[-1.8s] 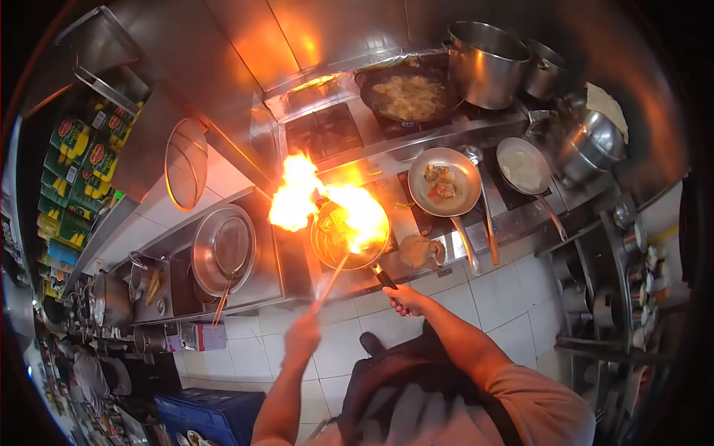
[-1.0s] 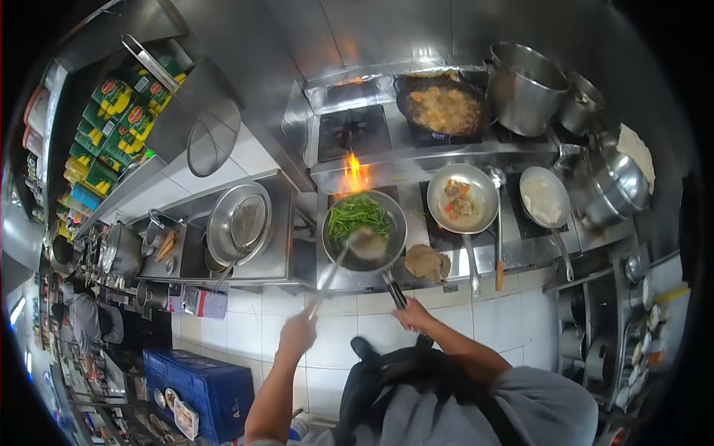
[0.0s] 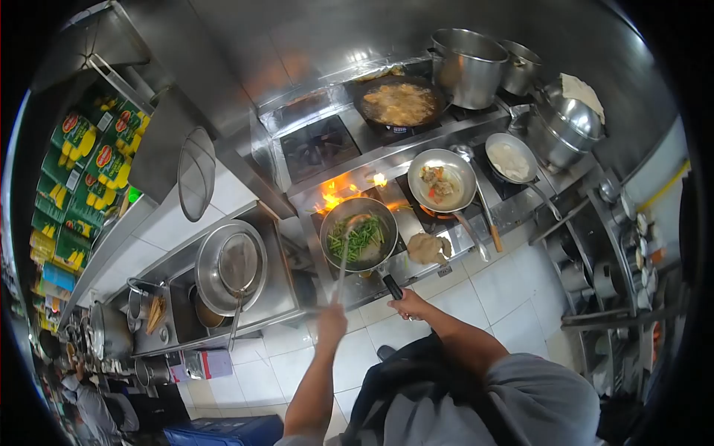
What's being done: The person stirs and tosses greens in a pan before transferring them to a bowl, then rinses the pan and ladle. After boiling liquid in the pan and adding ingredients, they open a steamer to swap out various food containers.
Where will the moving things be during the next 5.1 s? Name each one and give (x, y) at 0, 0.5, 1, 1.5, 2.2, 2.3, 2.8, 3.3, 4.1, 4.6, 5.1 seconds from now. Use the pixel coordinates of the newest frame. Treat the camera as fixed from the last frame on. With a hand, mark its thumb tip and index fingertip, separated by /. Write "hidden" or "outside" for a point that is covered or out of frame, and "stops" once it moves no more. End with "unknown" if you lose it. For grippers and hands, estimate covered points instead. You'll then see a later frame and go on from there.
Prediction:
steel ladle with wooden grip: (343, 265) (329, 266) (350, 290) (335, 268) (354, 264) (356, 276) (351, 269) (334, 259) (352, 297) (346, 282) (359, 282)
stir-fried greens: (355, 239) (362, 246) (373, 242) (350, 223) (356, 237) (358, 235) (356, 239) (369, 238) (357, 232) (364, 237) (361, 242)
left hand: (334, 310)/(331, 293) (316, 310)/(313, 293) (329, 337)/(328, 319) (322, 322)/(317, 303) (346, 309)/(340, 294) (341, 318)/(338, 302) (334, 313)/(331, 296) (330, 319)/(328, 298) (335, 344)/(332, 327) (328, 334)/(328, 316) (345, 322)/(343, 305)
right hand: (387, 300)/(394, 297) (388, 300)/(397, 300) (397, 305)/(404, 304) (392, 300)/(395, 297) (392, 296)/(398, 295) (395, 291)/(399, 295) (400, 287)/(403, 297) (403, 286)/(406, 296) (407, 311)/(412, 307) (393, 300)/(396, 296) (395, 297)/(403, 298)

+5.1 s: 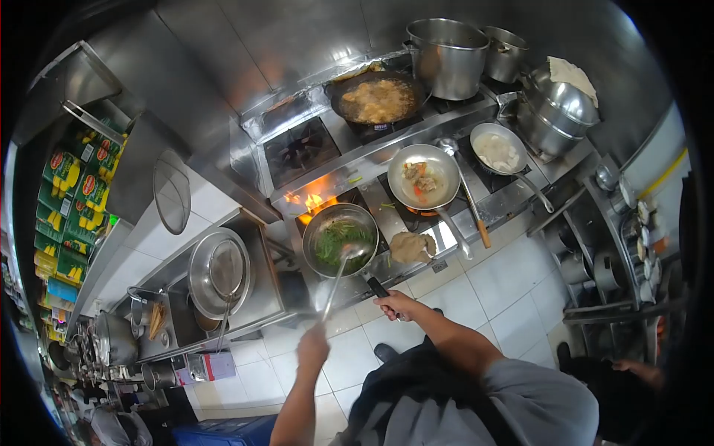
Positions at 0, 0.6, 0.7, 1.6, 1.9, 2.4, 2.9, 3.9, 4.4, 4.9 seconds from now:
steel ladle with wooden grip: (336, 284) (310, 253) (330, 252) (318, 275) (315, 256) (331, 244) (330, 249) (302, 260) (315, 265) (291, 254)
stir-fried greens: (338, 244) (340, 241) (343, 242) (328, 221) (343, 236) (337, 239) (337, 239) (337, 237) (334, 233) (332, 246)
loose green vegetable stalk: (387, 205) (387, 205) (387, 205) (387, 205) (387, 205) (386, 214) (386, 218) (387, 228) (372, 234) (355, 241)
left hand: (322, 324)/(321, 308) (314, 306)/(310, 292) (323, 304)/(319, 288) (306, 328)/(303, 311) (314, 311)/(308, 293) (333, 308)/(323, 284) (333, 310)/(321, 288) (291, 315)/(289, 300) (308, 317)/(305, 301) (272, 293)/(276, 278)
right hand: (373, 299)/(382, 300) (376, 292)/(386, 296) (375, 292)/(386, 297) (388, 301)/(392, 296) (369, 297)/(375, 295) (393, 216)/(395, 214) (391, 229)/(392, 223) (391, 232)/(394, 228) (385, 262)/(388, 257) (360, 250)/(367, 253)

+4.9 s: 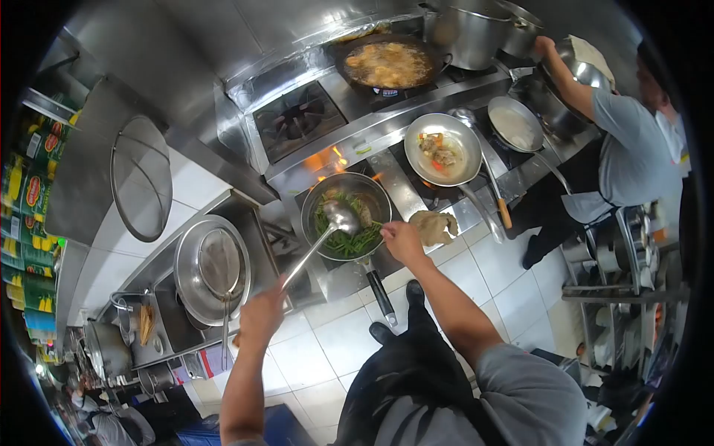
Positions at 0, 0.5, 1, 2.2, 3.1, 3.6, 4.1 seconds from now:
pan with black handle: (347, 216) (348, 234) (343, 230) (351, 211) (373, 184) (509, 142) (510, 173)
steel ladle with wooden grip: (311, 250) (321, 292) (317, 315) (356, 227) (379, 239) (526, 198) (517, 223)
silver frying pan with meat and vegetables: (443, 149) (443, 149) (443, 149) (443, 149) (443, 149) (421, 161) (376, 196)
stir-fried greens: (348, 231) (343, 232) (337, 237) (352, 218) (363, 193) (488, 157) (491, 187)
left hand: (284, 295)/(287, 276) (299, 348)/(298, 329) (294, 347)/(292, 330) (335, 288)/(329, 270) (367, 287)/(379, 284) (471, 216)/(467, 224) (391, 272)/(381, 281)
right hand: (383, 235)/(391, 237) (373, 320)/(381, 322) (371, 314)/(378, 312) (377, 276)/(376, 274) (398, 290)/(403, 288) (543, 264)/(549, 258) (526, 279)/(532, 274)

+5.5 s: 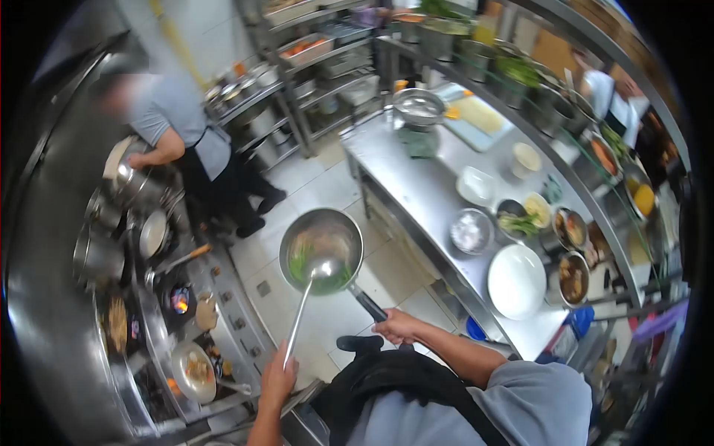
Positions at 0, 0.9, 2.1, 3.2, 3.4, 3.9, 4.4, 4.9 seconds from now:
pan with black handle: (321, 252) (348, 243) (422, 193) (508, 255) (497, 219) (501, 191) (507, 182) (508, 181)
steel ladle with wooden grip: (303, 301) (314, 300) (372, 211) (452, 156) (472, 149) (466, 138) (465, 127) (454, 130)
stir-fried greens: (312, 268) (332, 234) (438, 164) (471, 154) stops
left hand: (289, 353)/(283, 335) (294, 358)/(288, 336) (315, 239)/(337, 241) (399, 153)/(414, 150) (420, 136)/(437, 137) (421, 125)/(436, 126) (427, 116)/(442, 119) (414, 118)/(428, 120)
right hand: (371, 326)/(378, 322) (385, 333)/(394, 329) (418, 302)/(424, 304) (404, 236)/(405, 246) (396, 221)/(398, 231) (411, 209)/(416, 214) (426, 207)/(430, 211) (432, 205)/(436, 208)

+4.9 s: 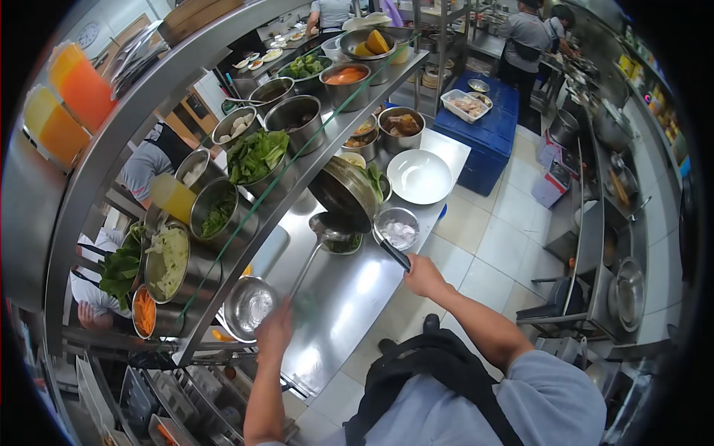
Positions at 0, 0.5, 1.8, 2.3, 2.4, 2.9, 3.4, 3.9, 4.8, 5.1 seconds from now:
pan with black handle: (344, 195) (387, 171) (611, 233) (607, 243) stops
steel ladle with wooden grip: (310, 259) (369, 223) (630, 210) (630, 210) (630, 210) (630, 213) (635, 209) (630, 214) (630, 213) (625, 220)
bamboo wok brush: (619, 187) (619, 187) (619, 187) (619, 187) (619, 192) (632, 195) (628, 216) (629, 210) (630, 200) (625, 213)
left hand: (293, 312)/(291, 295) (355, 291)/(350, 275) (635, 215)/(634, 217) (611, 182)/(614, 180) (612, 182)/(614, 180) (624, 190)/(629, 193) (618, 212)/(617, 211) (619, 200)/(622, 202) (623, 198)/(627, 201) (617, 208)/(618, 209)
right hand: (409, 269)/(408, 265) (453, 269)/(452, 264) (615, 224)/(612, 226) (597, 238)/(602, 248) (599, 243)/(608, 257) (610, 225)/(608, 227) (616, 218)/(616, 221) (611, 230)/(612, 238) (614, 222)/(608, 223) (612, 220)/(609, 220)

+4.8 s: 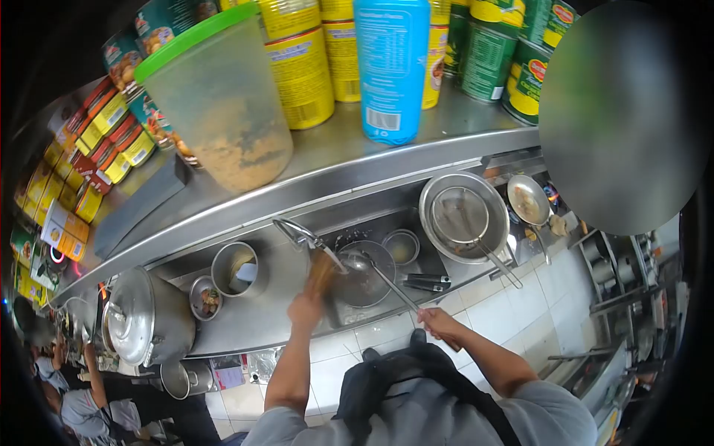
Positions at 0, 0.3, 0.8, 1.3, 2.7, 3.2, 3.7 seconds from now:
steel ladle with wooden grip: (389, 283) (399, 287) (521, 250) (562, 189) (543, 211) stops
bamboo wok brush: (319, 275) (354, 275) (438, 302) hidden (358, 290) (366, 278) (372, 279)
left hand: (321, 293)/(313, 279) (336, 292)/(329, 287) (389, 320)/(383, 301) (454, 274)/(442, 263) (358, 296)/(357, 299) (371, 285)/(366, 285) (370, 286)/(365, 284)
right hand: (419, 308)/(423, 316) (408, 309)/(408, 314) (530, 311)/(534, 303) (564, 219)/(565, 217) (408, 289)/(420, 289) (404, 295)/(416, 304) (405, 297)/(417, 303)

